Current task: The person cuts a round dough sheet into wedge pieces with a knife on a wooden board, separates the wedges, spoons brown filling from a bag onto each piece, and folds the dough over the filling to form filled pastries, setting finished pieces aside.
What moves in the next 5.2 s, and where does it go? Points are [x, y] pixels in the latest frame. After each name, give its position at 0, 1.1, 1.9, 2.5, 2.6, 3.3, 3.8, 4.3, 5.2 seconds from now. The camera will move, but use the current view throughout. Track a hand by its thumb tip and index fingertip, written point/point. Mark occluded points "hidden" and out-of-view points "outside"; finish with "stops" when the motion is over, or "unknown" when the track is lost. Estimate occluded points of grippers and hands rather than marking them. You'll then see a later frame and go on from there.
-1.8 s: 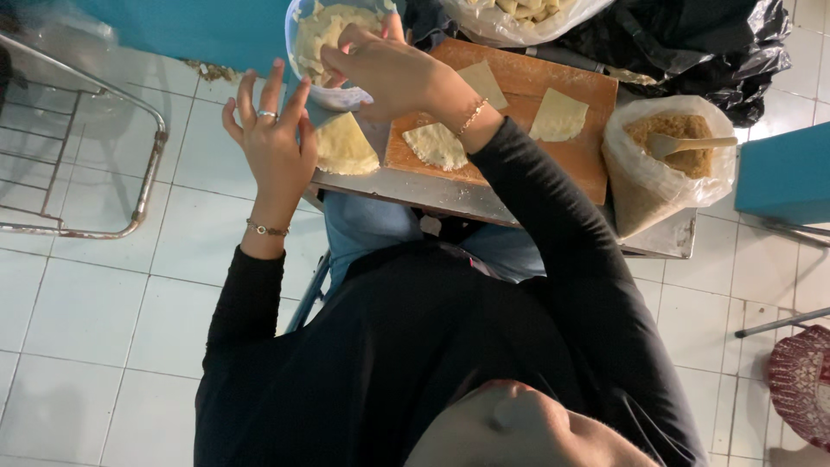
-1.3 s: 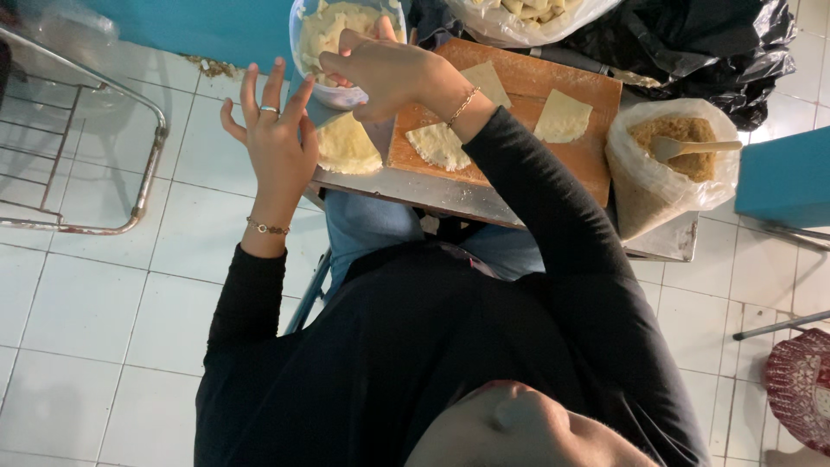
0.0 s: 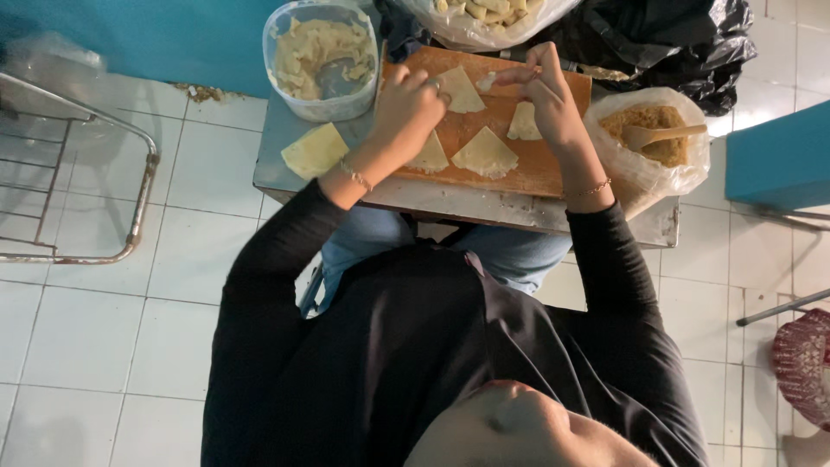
left hand: [435, 107]/[436, 109] [436, 128]/[443, 115] [437, 134]/[443, 117] [433, 136]/[446, 116] [434, 139]/[444, 116] [489, 159]/[493, 147] [505, 165]/[517, 140] [501, 165]/[514, 144] [508, 168]/[518, 145]
right hand: [531, 87]/[529, 72] [481, 112]/[481, 85] [468, 125]/[455, 82] [444, 149]/[468, 112] [447, 147]/[468, 102] [546, 126]/[543, 84] [539, 135]/[545, 97] [519, 130]/[536, 90] [543, 131]/[548, 99]

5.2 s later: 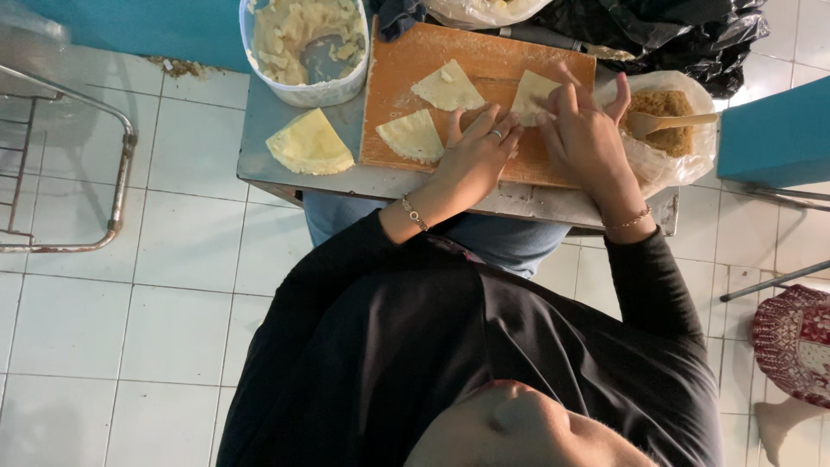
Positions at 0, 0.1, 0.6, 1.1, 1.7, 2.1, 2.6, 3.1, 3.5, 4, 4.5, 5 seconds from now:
pale plastic spoon: [669, 122] [669, 122] [669, 122] [669, 122] [669, 122] [669, 122] [669, 122] [669, 122] [669, 122] [669, 122] [683, 128] [698, 132]
left hand: [505, 153]/[516, 128] [499, 152]/[517, 127] [507, 158]/[516, 130] [414, 126]/[421, 94] [412, 125]/[422, 95] [428, 149]/[426, 120] [412, 179]/[409, 161] [415, 177]/[417, 154] [416, 178]/[417, 158] [413, 172]/[419, 153] stops
right hand: [542, 115]/[549, 80] [532, 115]/[534, 80] [530, 118]/[551, 98] [431, 115]/[444, 94] [435, 123]/[456, 110] [432, 108]/[413, 54] [377, 126]/[361, 69] [426, 77]/[428, 69] [383, 115]/[362, 82] [679, 139]/[697, 131] [695, 135]/[701, 133] [689, 143]/[700, 147]

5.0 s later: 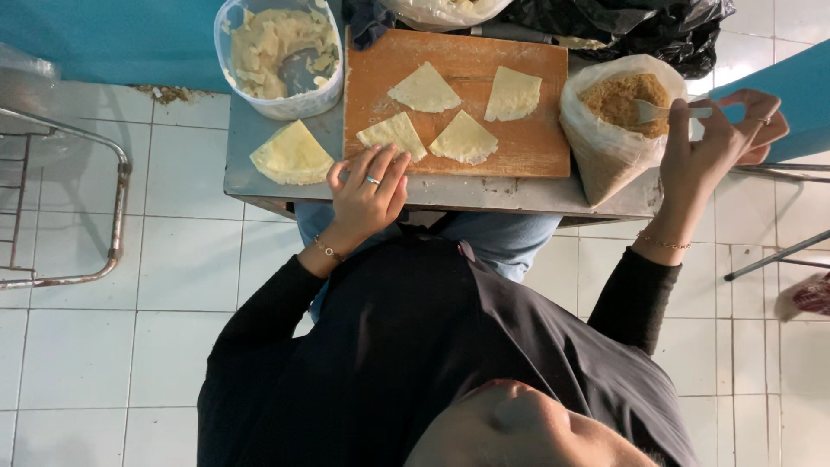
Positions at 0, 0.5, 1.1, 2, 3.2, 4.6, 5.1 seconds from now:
pale plastic spoon: [677, 113] [705, 113] [508, 86] [437, 109] [504, 114] [460, 60] [459, 74]
left hand: [401, 177]/[405, 153] [401, 178]/[406, 153] [381, 159]/[386, 123] [376, 159]/[394, 128] [441, 155]/[463, 132] [395, 101]/[431, 75] [385, 113]/[412, 89]
right hand: [670, 125]/[681, 128] [740, 103]/[725, 124] [535, 62]/[545, 57] [445, 97]/[449, 106] [509, 103]/[514, 107] [463, 59]/[468, 57] [467, 75]/[476, 71]

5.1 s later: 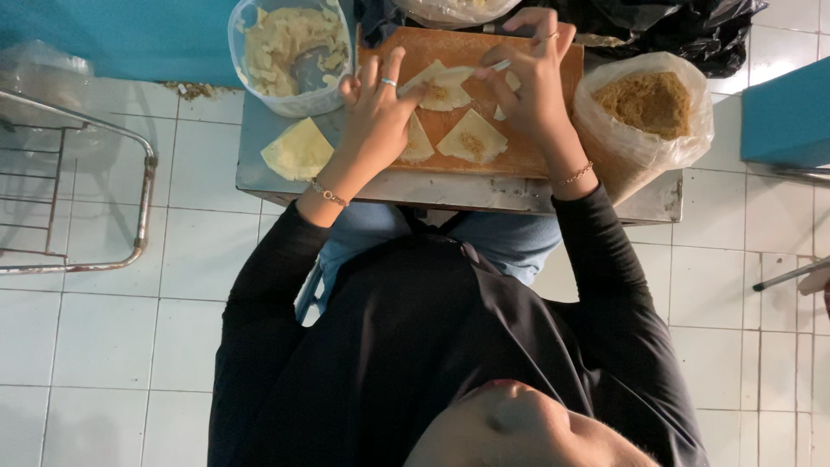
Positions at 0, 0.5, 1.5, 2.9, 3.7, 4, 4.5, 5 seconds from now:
pale plastic spoon: [471, 73] [520, 74] [700, 115] [563, 54] [558, 53] [562, 51] [733, 72] [678, 97]
left hand: [398, 111]/[425, 87] [473, 161]/[477, 113] [487, 152]/[492, 89] [491, 109]/[525, 82] [495, 113]/[519, 86] [495, 116]/[511, 97] [466, 113]/[456, 111] [448, 150]/[435, 145]
right hand: [480, 73]/[489, 69] [530, 79]/[540, 78] [709, 118]/[716, 128] [572, 31]/[575, 37] [569, 30]/[568, 30] [581, 21]/[581, 23] [739, 75]/[733, 86] [603, 116]/[620, 117]

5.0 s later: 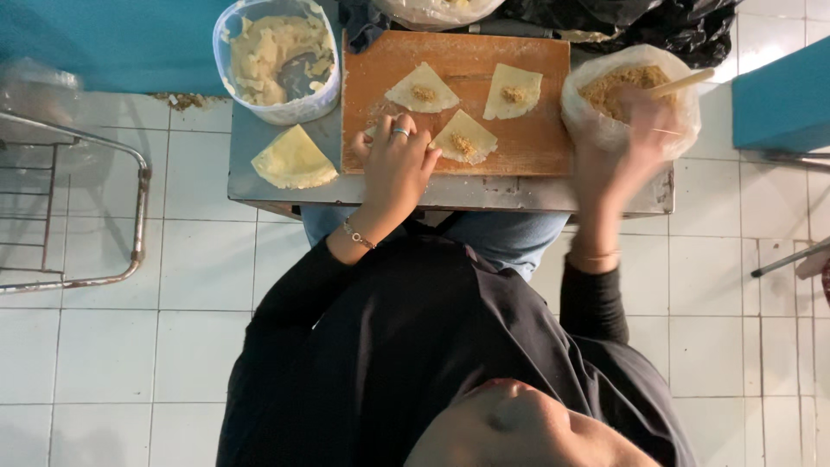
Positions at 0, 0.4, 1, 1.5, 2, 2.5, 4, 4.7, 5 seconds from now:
pale yellow dough wedge: [464, 139] [467, 136] [465, 131] [463, 130] [461, 131] [462, 125] stops
left hand: [440, 151]/[427, 147] [450, 148]/[445, 146] [458, 149]/[471, 125] [460, 152]/[463, 139] [461, 170]/[457, 150] [462, 147]/[459, 143] [450, 140]/[450, 130] [452, 143]/[458, 130] [449, 147]/[455, 122]
right hand: [593, 112]/[609, 112] [488, 147]/[503, 134] [479, 142]/[496, 114] [490, 149]/[495, 120] [478, 167]/[491, 119] [473, 156]/[480, 113] [474, 146]/[473, 137] [471, 143]/[472, 134] [473, 135]/[468, 127]

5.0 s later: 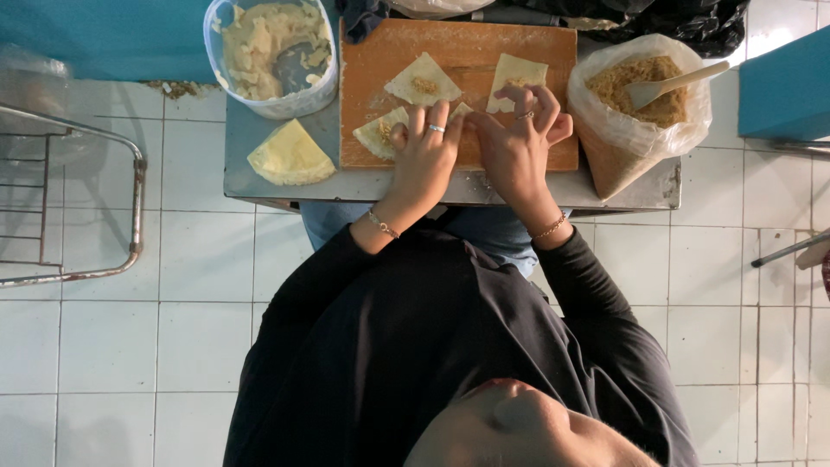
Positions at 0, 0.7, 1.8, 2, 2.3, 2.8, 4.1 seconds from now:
pale yellow dough wedge: [463, 115] [464, 101] [467, 84] [464, 104] [449, 111] [381, 128] [282, 90]
left hand: [450, 139]/[456, 114] [454, 141]/[458, 101] [371, 137]/[373, 108] [363, 137]/[363, 112] [371, 138]/[368, 117] [386, 136]/[378, 121] [284, 96]/[268, 85]
right hand: [475, 127]/[470, 119] [474, 129]/[469, 97] [476, 97]/[472, 86] [474, 97]/[456, 98] [462, 104]/[436, 106] [396, 125]/[374, 93] [357, 83]/[317, 54]

